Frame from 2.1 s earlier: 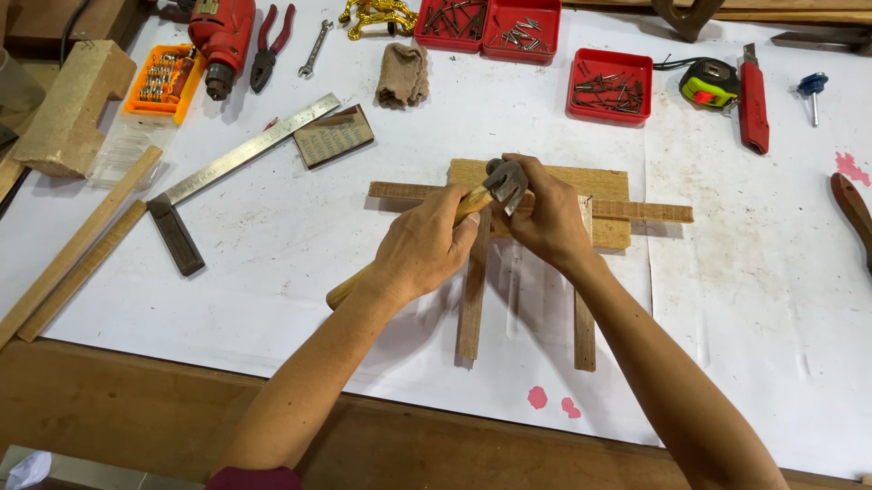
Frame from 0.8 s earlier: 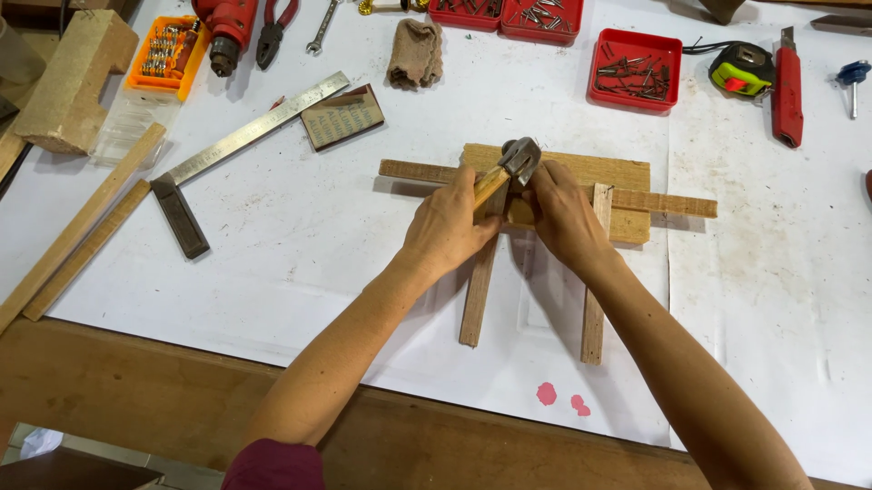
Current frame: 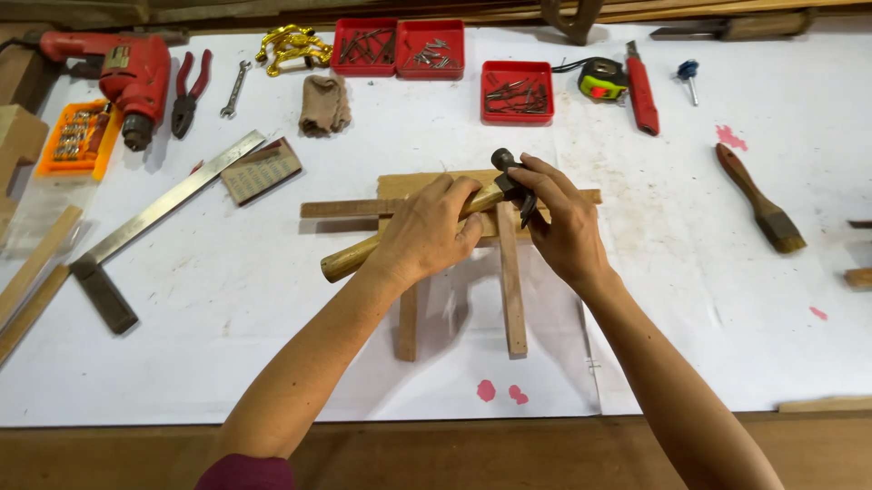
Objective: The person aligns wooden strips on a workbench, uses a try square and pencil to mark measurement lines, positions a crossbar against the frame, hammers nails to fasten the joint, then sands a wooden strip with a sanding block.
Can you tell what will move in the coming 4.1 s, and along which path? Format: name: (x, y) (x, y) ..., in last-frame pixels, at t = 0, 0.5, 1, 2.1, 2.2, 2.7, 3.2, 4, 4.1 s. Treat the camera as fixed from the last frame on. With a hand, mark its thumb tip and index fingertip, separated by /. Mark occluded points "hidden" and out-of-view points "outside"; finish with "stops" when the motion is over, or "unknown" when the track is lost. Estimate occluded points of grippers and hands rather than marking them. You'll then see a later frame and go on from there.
claw hammer with wooden handle: (450, 216) (583, 177) (705, 125) (694, 132) (692, 133) (714, 131) (712, 123) stops
left hand: (475, 219)/(473, 194) (635, 185)/(654, 159) (767, 131)/(786, 111) (755, 129)/(770, 111) (749, 132)/(771, 112) (769, 134)/(782, 114) (801, 185)/(833, 158) (698, 199)/(716, 163) (635, 193)/(645, 159)
right hand: (526, 206)/(512, 167) (692, 201)/(687, 155) (820, 156)/(824, 101) (790, 150)/(782, 104) (788, 153)/(779, 107) (795, 157)/(805, 109) (807, 199)/(847, 156) (707, 208)/(734, 158) (641, 205)/(658, 154)

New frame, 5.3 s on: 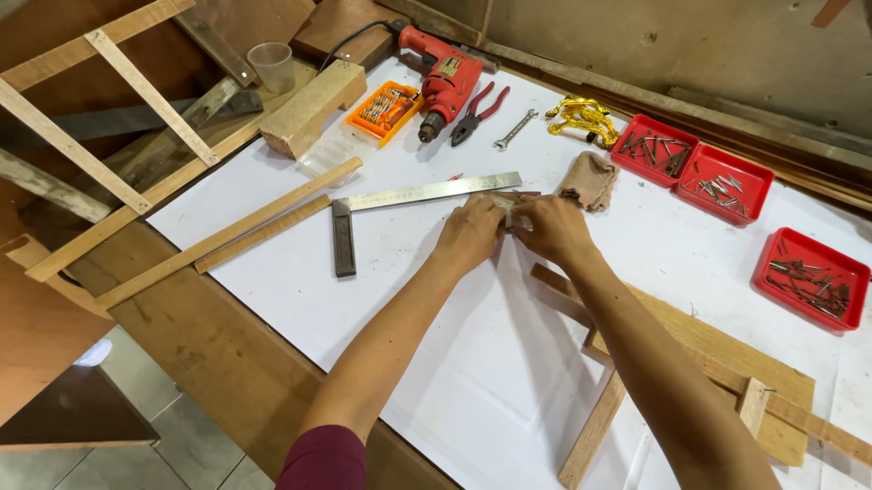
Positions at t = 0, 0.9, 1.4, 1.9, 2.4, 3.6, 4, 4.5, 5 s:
folded sandpaper sanding block: (510, 211) (567, 222) (838, 358) outside outside hidden hidden outside outside
left hand: (495, 228)/(497, 223) (564, 246)/(560, 245) (833, 387)/(832, 384) outside outside outside outside outside outside
right hand: (520, 228)/(516, 221) (598, 252)/(578, 235) outside outside outside outside outside outside outside

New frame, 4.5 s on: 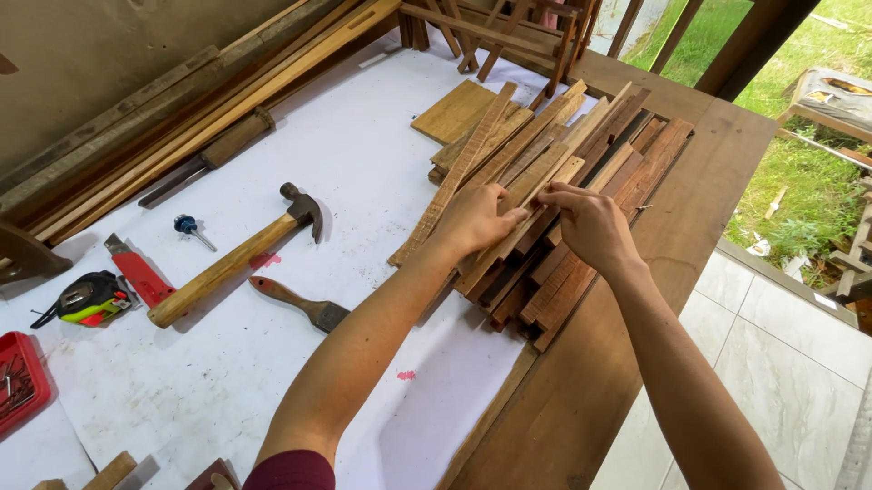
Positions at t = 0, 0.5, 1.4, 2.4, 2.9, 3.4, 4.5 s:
short brown wooden strip: hidden (517, 169) (495, 159) (513, 210) (499, 240) (500, 237) outside
long pale wooden strip: (561, 161) (573, 199) stops
left hand: (525, 216)/(505, 204) (489, 179)/(482, 159) (469, 195)/(470, 207) (494, 212)/(500, 210) (475, 231)/(481, 224) (469, 230)/(483, 214) outside
right hand: (566, 206)/(540, 196) (560, 211)/(542, 201) (542, 213)/(532, 199) (554, 216)/(542, 209) (514, 219)/(519, 224) (516, 220)/(527, 174) outside

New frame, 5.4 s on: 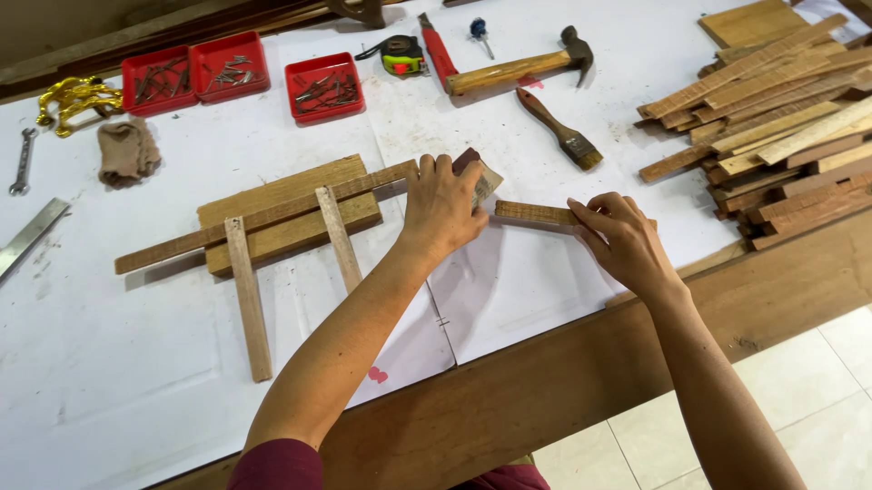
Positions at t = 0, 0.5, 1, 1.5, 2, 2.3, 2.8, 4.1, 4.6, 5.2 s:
folded sandpaper sanding block: (473, 177) (584, 209) (577, 197) (557, 198) (563, 202) (557, 204) (571, 205) (546, 204) (528, 203) (534, 203)
short brown wooden strip: (552, 216) (580, 214) (592, 206) (583, 201) (581, 208) (581, 208) (571, 216) (567, 212) (558, 210) (567, 211)
left hand: (478, 212)/(475, 174) (576, 235)/(587, 210) (565, 219)/(575, 198) (542, 215)/(556, 198) (543, 219)/(560, 203) (538, 219)/(557, 206) (556, 224)/(568, 205) (535, 228)/(543, 207) (517, 224)/(523, 209) (522, 221)/(521, 209)
right hand: (574, 229)/(568, 206) (597, 254)/(618, 220) (604, 237)/(620, 207) (593, 226)/(593, 194) (604, 235)/(597, 203) (610, 227)/(596, 207) (609, 228)/(593, 206) (606, 232)/(600, 203) (630, 224)/(617, 203) (633, 216)/(632, 201)

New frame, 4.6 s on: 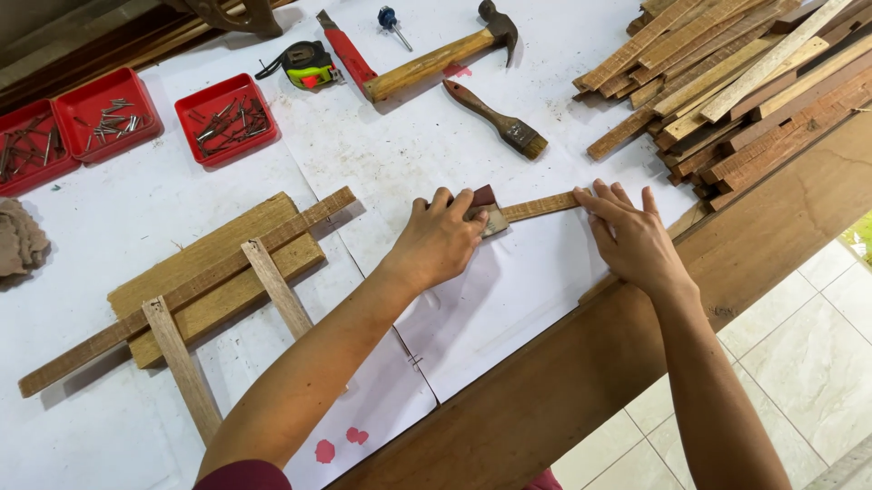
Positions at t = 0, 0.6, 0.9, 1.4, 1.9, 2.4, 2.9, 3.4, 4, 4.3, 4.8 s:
folded sandpaper sanding block: (484, 212) (490, 210) (525, 202) (524, 202) (538, 199) (549, 194) (576, 188) (569, 189) (508, 195) (524, 193) (491, 205)
short brown wooden strip: (518, 212) (527, 210) (545, 205) (542, 206) (556, 201) (564, 199) (467, 223) (484, 226) (532, 206) (531, 211) (522, 216)
left hand: (477, 239)/(481, 219) (482, 233)/(478, 219) (515, 226)/(514, 212) (511, 229)/(515, 214) (531, 222)/(518, 217) (545, 209)/(520, 213) (569, 201)/(552, 204) (573, 217)/(559, 200) (526, 220)/(511, 198) (535, 221)/(521, 192) (505, 232)/(488, 209)
right hand: (595, 216)/(577, 195) (596, 204)/(592, 188) (593, 206)/(590, 196) (594, 206)/(591, 198) (592, 205)/(592, 191) (595, 204)/(591, 188) (594, 206)/(593, 184) (596, 203)/(598, 187) (600, 200)/(595, 190) (574, 233)/(556, 193) (568, 237)/(526, 204)

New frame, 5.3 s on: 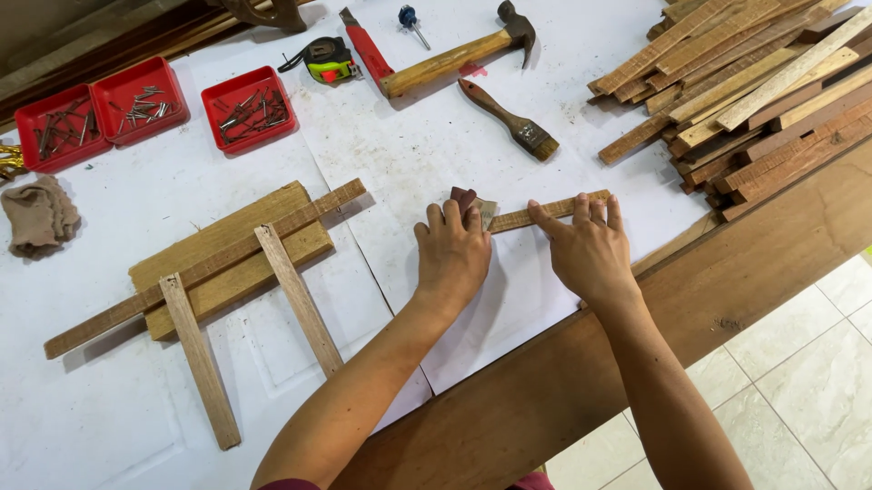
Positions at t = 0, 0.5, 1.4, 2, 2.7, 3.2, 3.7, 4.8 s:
folded sandpaper sanding block: (473, 211) (480, 212) (501, 194) (479, 193) (485, 185) (486, 205) (488, 205) (518, 200)
short brown wooden strip: (525, 218) (522, 221) (530, 209) (523, 207) (533, 199) (537, 201) (541, 195) (561, 182)
left hand: (487, 239)/(471, 212) (491, 236)/(478, 214) (506, 224)/(497, 191) (498, 219)/(480, 188) (493, 214)/(493, 177) (466, 214)/(467, 164) (466, 199)/(475, 179) (480, 201)/(477, 214)
right hand: (558, 228)/(530, 205) (550, 226)/(529, 207) (534, 210)/(532, 203) (533, 202)/(530, 197) (464, 269)/(495, 174) (507, 231)/(485, 181) (509, 226)/(492, 180) (534, 221)/(524, 177)

